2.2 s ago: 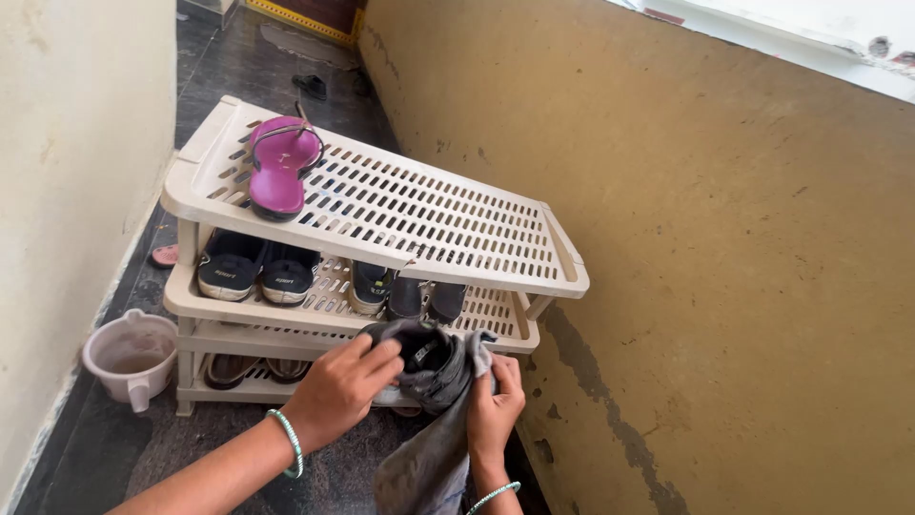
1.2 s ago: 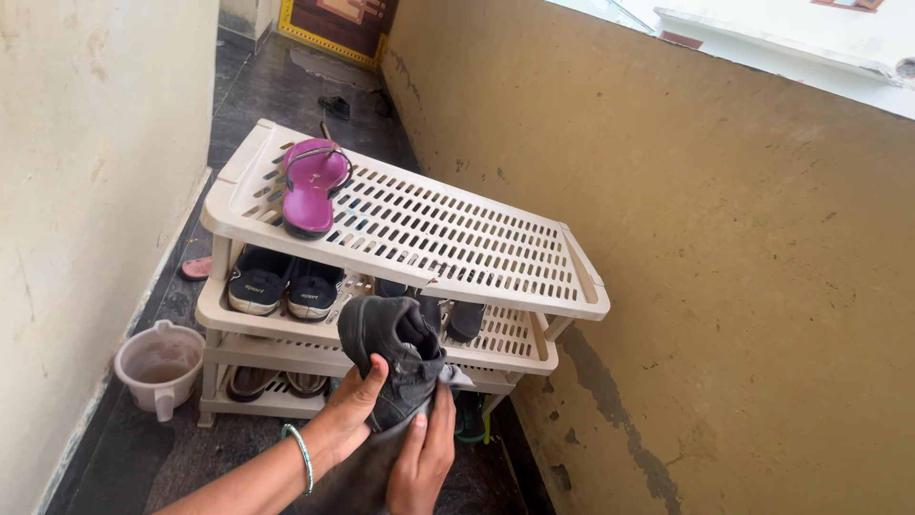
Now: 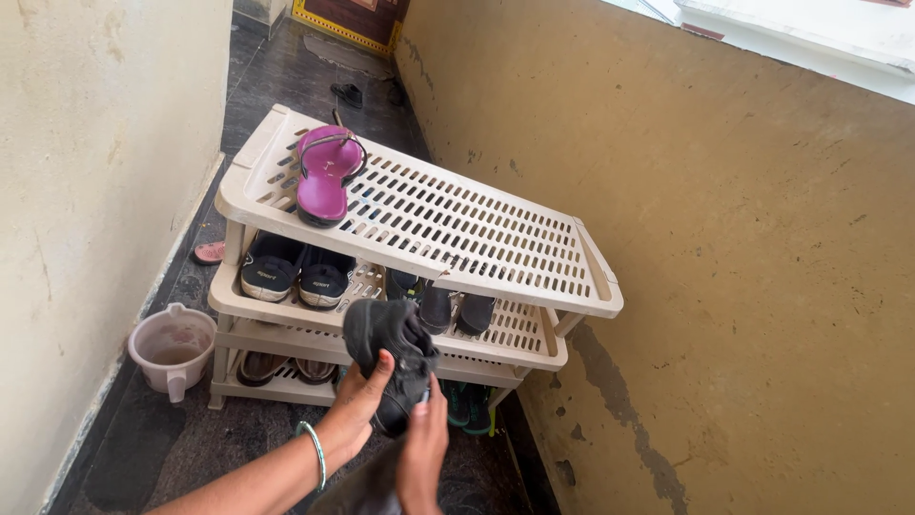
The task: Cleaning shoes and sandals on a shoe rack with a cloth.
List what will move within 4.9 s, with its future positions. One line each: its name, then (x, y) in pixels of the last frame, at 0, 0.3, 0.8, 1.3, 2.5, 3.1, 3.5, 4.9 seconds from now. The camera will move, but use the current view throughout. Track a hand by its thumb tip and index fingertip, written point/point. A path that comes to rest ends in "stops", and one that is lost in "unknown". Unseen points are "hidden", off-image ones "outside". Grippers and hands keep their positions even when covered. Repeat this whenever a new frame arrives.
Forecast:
black strap shoe: (393, 360) (379, 349) (411, 371) (405, 392) (395, 363) (432, 405) (423, 395) (433, 432)
grey cloth: (372, 479) (358, 466) (373, 485) (451, 433) (478, 424) (467, 434) (463, 377) (468, 480)
left hand: (386, 359)/(392, 347) (369, 343)/(379, 338) (395, 356)/(406, 352) (390, 357)/(409, 373) (414, 379)/(412, 372) (440, 448)/(413, 382) (433, 438)/(411, 385) (408, 482)/(427, 406)
right hand: (426, 399)/(432, 377) (397, 412)/(423, 374) (428, 405)/(402, 403) (472, 402)/(481, 354) (532, 371)/(511, 360) (488, 357)/(493, 364) (466, 368)/(468, 367) (475, 385)/(458, 393)

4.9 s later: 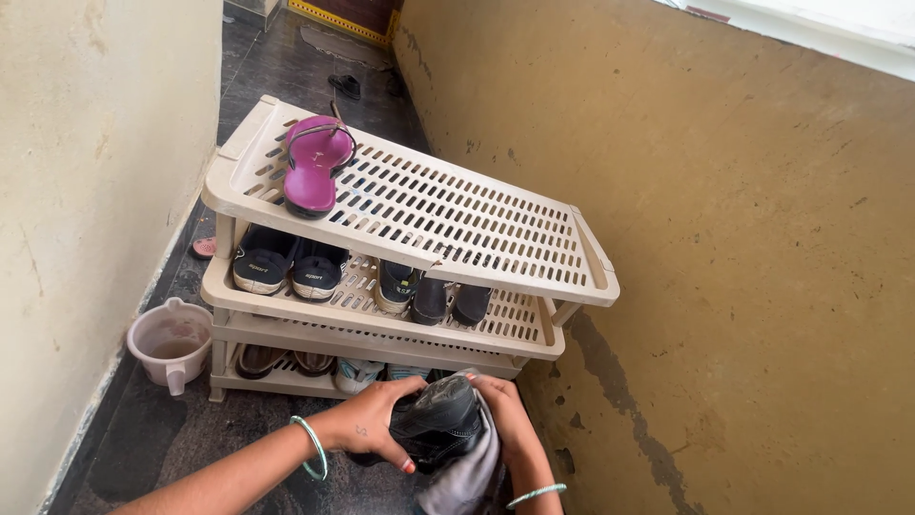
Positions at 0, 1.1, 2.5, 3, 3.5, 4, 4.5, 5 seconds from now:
black strap shoe: (433, 422) (427, 379) (422, 419) (409, 393) (419, 391) (416, 393) (412, 388) (419, 352)
grey cloth: (469, 469) (466, 379) (436, 474) (447, 394) (474, 385) (450, 436) (426, 461) (422, 411)
left hand: (407, 471)/(426, 396) (430, 354)/(420, 368) (416, 373)/(405, 389) (411, 374)/(423, 392) (403, 371)/(427, 392) (399, 372)/(425, 390) (393, 362)/(420, 382) (408, 354)/(420, 367)
right hand: (475, 375)/(458, 383) (466, 371)/(478, 370) (460, 384)/(460, 390) (475, 362)/(485, 345) (483, 343)/(490, 348) (478, 355)/(486, 368) (462, 371)/(471, 380) (416, 410)/(421, 411)

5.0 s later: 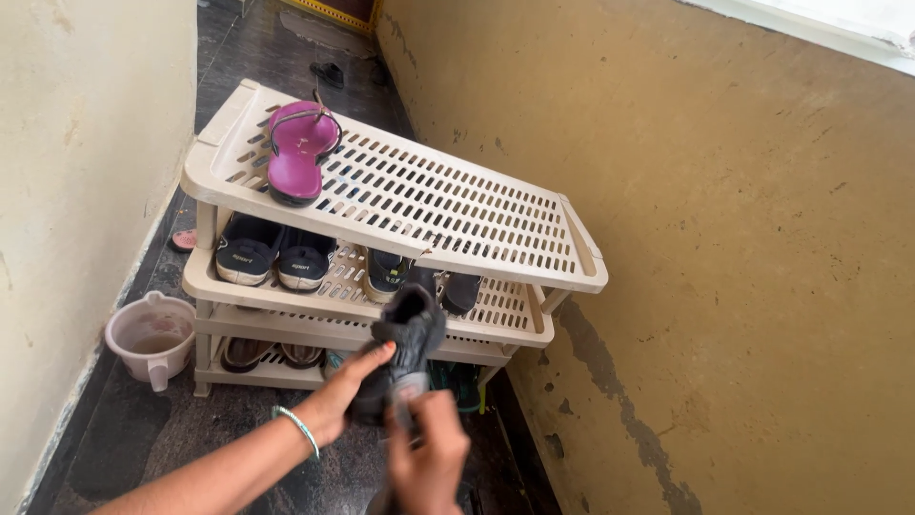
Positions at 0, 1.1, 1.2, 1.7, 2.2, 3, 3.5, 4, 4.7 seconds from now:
black strap shoe: (403, 348) (418, 381) (418, 384) (413, 365) (408, 342) (421, 235) (392, 176) (386, 166) (390, 195)
grey cloth: (406, 408) (465, 454) (460, 458) (450, 380) (427, 400) (475, 362) (471, 374) (459, 450) (394, 508)
left hand: (391, 350)/(404, 363) (379, 334)/(384, 302) (392, 369)/(393, 351) (387, 358)/(393, 350) (372, 317)/(383, 336) (377, 217)/(382, 227) (403, 211)/(355, 166) (364, 185)/(378, 160) (424, 497)/(437, 450)
right hand: (400, 407)/(405, 408) (468, 394)/(491, 360) (471, 388)/(494, 362) (465, 354)/(476, 318) (447, 364)/(466, 332) (477, 367)/(491, 351) (480, 370)/(489, 360) (510, 392)/(513, 378) (480, 505)/(471, 499)

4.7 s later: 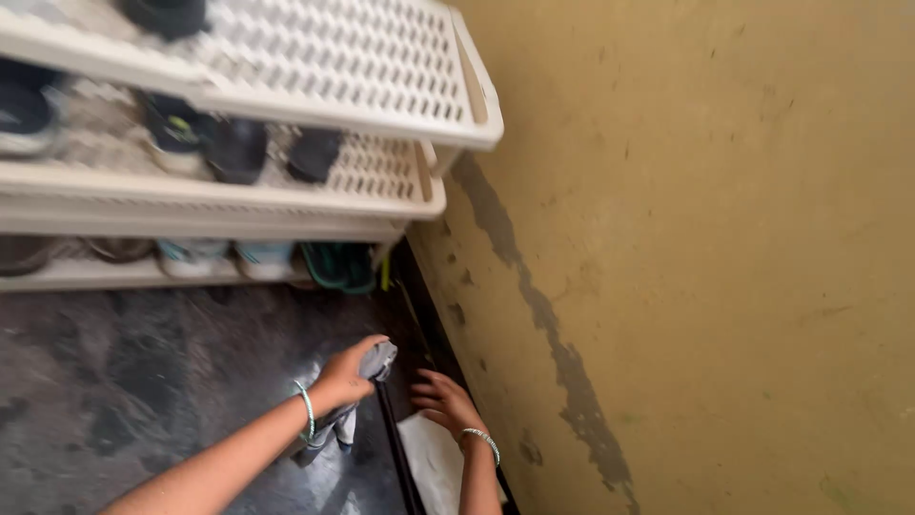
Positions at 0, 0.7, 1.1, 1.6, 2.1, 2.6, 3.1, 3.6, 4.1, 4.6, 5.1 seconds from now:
grey cloth: (343, 408) (348, 416) (346, 409) (306, 430) (239, 412) (182, 435) (207, 363) (242, 340) (313, 335) (289, 275) (338, 308)
navy and green strap sandal: hidden hidden hidden (372, 388) (294, 382) (226, 372) (275, 273) (268, 215) (223, 284) (226, 431) (238, 389)
folded white bag: (432, 465) (412, 398) hidden hidden hidden hidden hidden hidden hidden hidden hidden
left hand: (375, 393)/(388, 343) (341, 434)/(375, 398) (349, 430)/(375, 385) (339, 399)/(339, 342) (244, 306)/(300, 316) (234, 382)/(238, 348) (247, 269)/(238, 262) (143, 224)/(206, 224) (51, 244)/(133, 246) (158, 334)/(231, 334) (213, 328)/(227, 285)
right hand: (443, 385)/(436, 379) (427, 412)/(430, 421) (466, 454)/(495, 471) (403, 370)/(411, 358) (291, 359)/(333, 247) (230, 404)/(173, 316) (322, 314)/(355, 275) (297, 346)/(299, 302) (370, 286)/(355, 294) (291, 333)/(298, 286) (338, 308)/(337, 292)

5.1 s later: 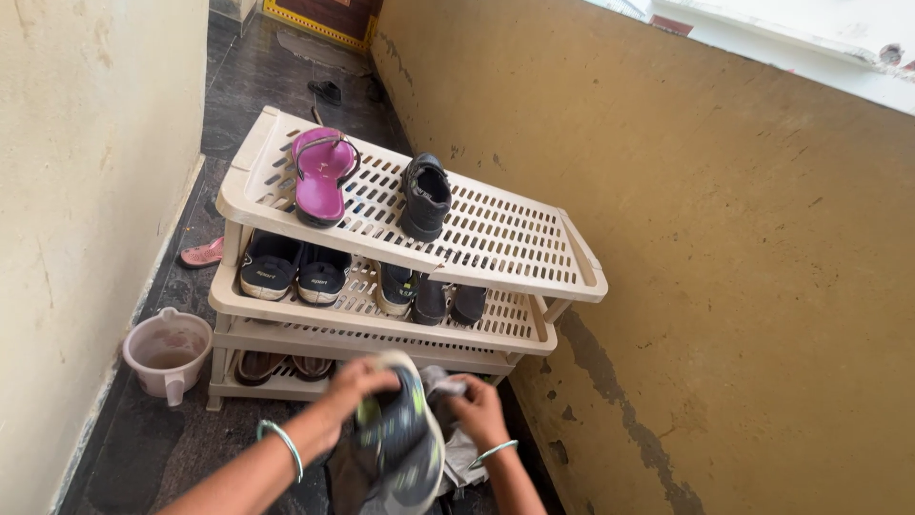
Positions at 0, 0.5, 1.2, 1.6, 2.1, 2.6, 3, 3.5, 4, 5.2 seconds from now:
grey cloth: (440, 401) (480, 388) (428, 426) (443, 444) (455, 406) (464, 409) (419, 429) (415, 454) (439, 442) (447, 421)
navy and green strap sandal: (397, 436) (372, 344) (410, 363) (410, 375) (386, 355) (383, 362) (398, 370) (398, 380) (391, 372) (407, 407)
left hand: (397, 390)/(394, 368) (342, 316)/(337, 321) (372, 363)/(377, 333) (380, 387)/(382, 350) (341, 350)/(344, 344) (341, 350)/(342, 349) (361, 357)/(368, 331) (359, 361)/(373, 337) (348, 346)/(358, 327) (391, 401)/(409, 361)
right hand: (441, 401)/(440, 389) (516, 364)/(503, 353) (447, 378)/(468, 342) (471, 363)/(477, 357) (480, 366)/(484, 366) (491, 372)/(489, 354) (452, 379)/(474, 348) (453, 384)/(459, 387) (427, 400)/(435, 365) (416, 377)/(443, 372)

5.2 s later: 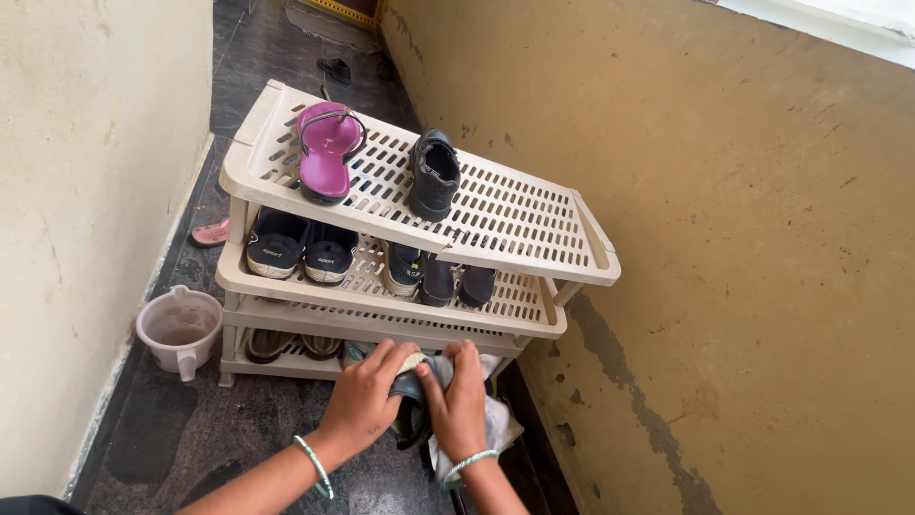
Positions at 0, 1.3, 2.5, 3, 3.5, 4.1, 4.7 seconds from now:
grey cloth: (450, 408) (511, 355) (485, 395) (429, 453) (381, 414) (451, 397) (405, 381)
navy and green strap sandal: (410, 393) (454, 401) (432, 386) (411, 332) (397, 317) (380, 317) (377, 306)
left hand: (394, 387)/(412, 347) (420, 373)/(439, 372) (409, 395)/(433, 389) (390, 351)/(414, 345) (382, 333)/(402, 329) (358, 305)/(384, 311) (332, 290)/(375, 297)
right hand: (419, 364)/(447, 358) (500, 340)/(496, 342) (528, 341)/(504, 369) (453, 366)/(442, 369) (443, 377)/(443, 384) (497, 350)/(499, 330) (419, 388)/(423, 375)

